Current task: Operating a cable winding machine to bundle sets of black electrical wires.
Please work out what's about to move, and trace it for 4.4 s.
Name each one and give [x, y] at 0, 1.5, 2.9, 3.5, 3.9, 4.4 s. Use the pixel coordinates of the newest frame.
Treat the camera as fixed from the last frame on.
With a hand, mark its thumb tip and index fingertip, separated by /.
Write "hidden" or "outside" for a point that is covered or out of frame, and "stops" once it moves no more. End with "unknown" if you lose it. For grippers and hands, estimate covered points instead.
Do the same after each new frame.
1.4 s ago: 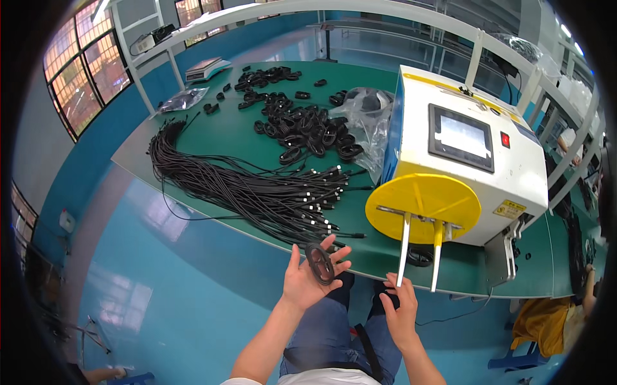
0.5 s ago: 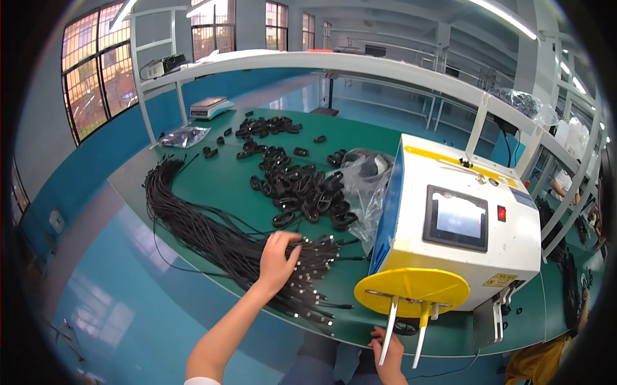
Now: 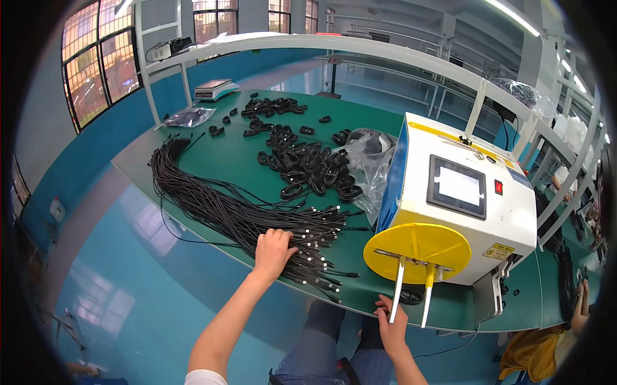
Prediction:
long black cable: hidden [391, 355] [369, 264] [358, 261] [350, 261] [340, 263]
left hand: [294, 248]/[291, 241] [356, 337]/[382, 330] [351, 270]/[354, 264] [334, 262]/[342, 257] [332, 262]/[337, 258] [326, 264]/[324, 261]
right hand: [380, 310]/[381, 297] [392, 369]/[399, 345] [421, 279]/[428, 282] [428, 280]/[432, 277] [443, 292]/[445, 286] [430, 310]/[431, 305]

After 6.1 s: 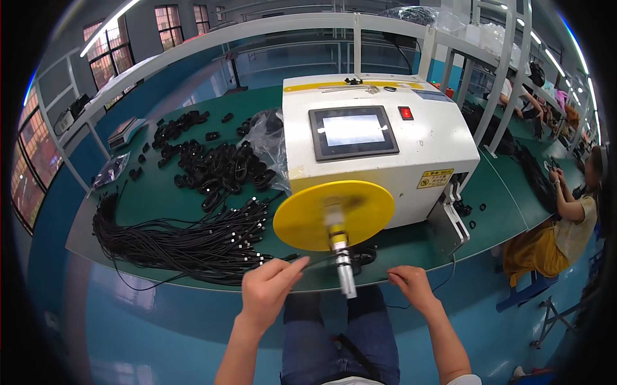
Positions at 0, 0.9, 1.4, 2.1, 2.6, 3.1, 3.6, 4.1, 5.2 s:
long black cable: [337, 252] [340, 250] [344, 251] [346, 258] [350, 251] [389, 267] [343, 273] [261, 258] [258, 254]
left hand: [296, 274]/[303, 258] [335, 286]/[337, 270] [322, 285]/[313, 267] [310, 288]/[303, 280] [298, 350]/[295, 350] [301, 311]/[304, 293] [378, 354]/[373, 353] [216, 283]/[223, 288] [211, 275]/[217, 277]
right hand: [392, 275]/[390, 271] [360, 279]/[359, 271] [408, 269]/[394, 285] [415, 255]/[401, 255] [352, 307]/[350, 289] [454, 293]/[435, 315] [334, 334]/[325, 323] [363, 283]/[357, 275] [367, 233]/[369, 229]

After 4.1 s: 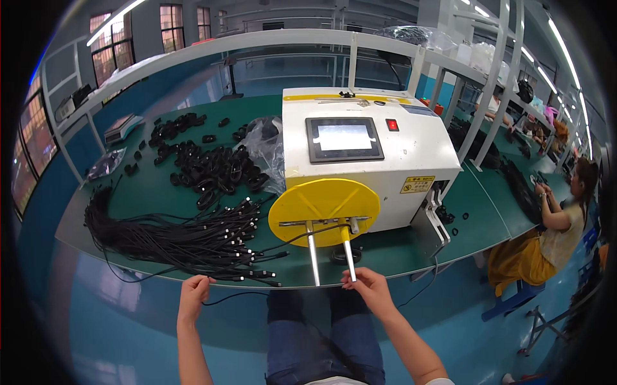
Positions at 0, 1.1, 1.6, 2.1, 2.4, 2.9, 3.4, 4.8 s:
long black cable: [253, 256] [251, 249] [251, 255] [252, 254] [253, 254] [269, 253] [325, 249] [329, 254]
left hand: [208, 277]/[214, 283] [203, 269]/[209, 272] [203, 274]/[208, 275] [206, 273]/[211, 275] [207, 273]/[211, 275] [236, 273]/[241, 267] [289, 270]/[296, 257] [302, 275]/[293, 261]
right hand: [349, 282]/[344, 275] [353, 234]/[356, 230] [377, 234]/[377, 224] [381, 246]/[377, 236] [379, 248]/[375, 239] [381, 252]/[377, 243] [390, 257]/[385, 248] [343, 284]/[346, 278]

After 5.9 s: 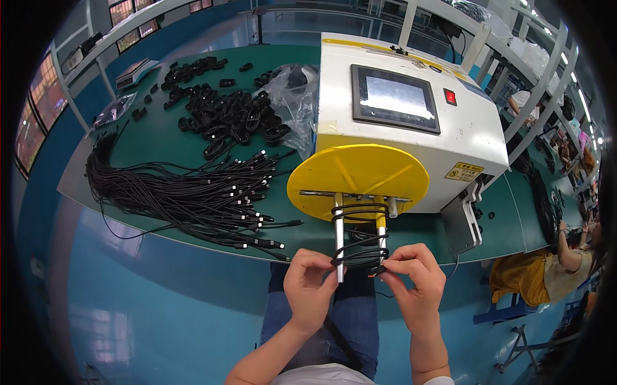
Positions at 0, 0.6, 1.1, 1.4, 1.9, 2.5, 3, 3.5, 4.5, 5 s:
left hand: [341, 272]/[325, 260] [351, 268]/[333, 257] [341, 271]/[330, 266] [332, 273]/[327, 268] [322, 272]/[317, 264] [327, 258]/[318, 245] [327, 257]/[316, 241] [328, 257]/[326, 248] [338, 257]/[347, 243] [344, 279]/[348, 269]
right hand: [380, 275]/[387, 265] [388, 270]/[391, 265] [389, 266]/[395, 262] [389, 265]/[396, 261] [385, 270]/[390, 261] [379, 271]/[386, 255] [379, 270]/[384, 251] [371, 271]/[377, 268] [366, 253]/[366, 253] [367, 250]/[366, 249]

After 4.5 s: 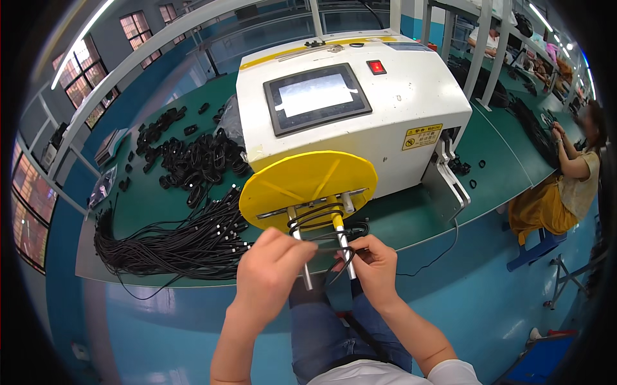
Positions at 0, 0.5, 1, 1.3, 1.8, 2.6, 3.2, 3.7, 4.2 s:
left hand: [309, 265]/[310, 251] [321, 284]/[317, 275] [305, 290]/[304, 286] [292, 269]/[294, 264] [301, 269]/[298, 262] [304, 277]/[306, 266] [305, 227]/[303, 219] [371, 322]/[366, 313] [307, 324]/[314, 300]
right hand: [345, 251]/[344, 251] [346, 247]/[344, 247] [349, 256]/[346, 251] [351, 255]/[354, 245] [366, 257]/[368, 242] [344, 270]/[350, 263] [337, 260]/[331, 245] [340, 308]/[329, 300] [355, 367]/[354, 355]

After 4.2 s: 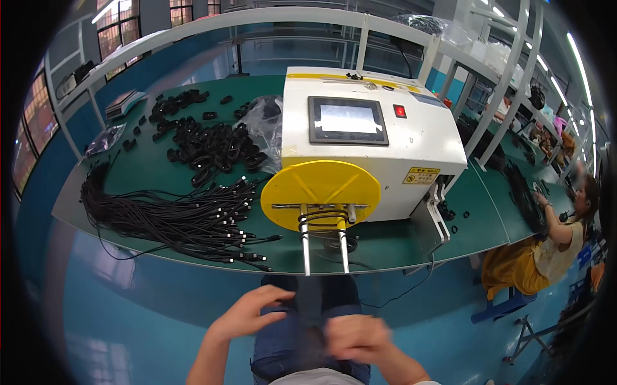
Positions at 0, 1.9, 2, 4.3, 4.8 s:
long black cable: [325, 236] [250, 244] [250, 246] [255, 225] [308, 240]
left hand: [283, 319]/[295, 298] [220, 275]/[221, 280] [220, 272]/[221, 278] [247, 233]/[252, 234] [282, 250]/[287, 238]
right hand: [333, 358]/[331, 349] [301, 267]/[293, 257] [289, 258]/[282, 248] [302, 307]/[296, 299] [305, 312]/[298, 303]

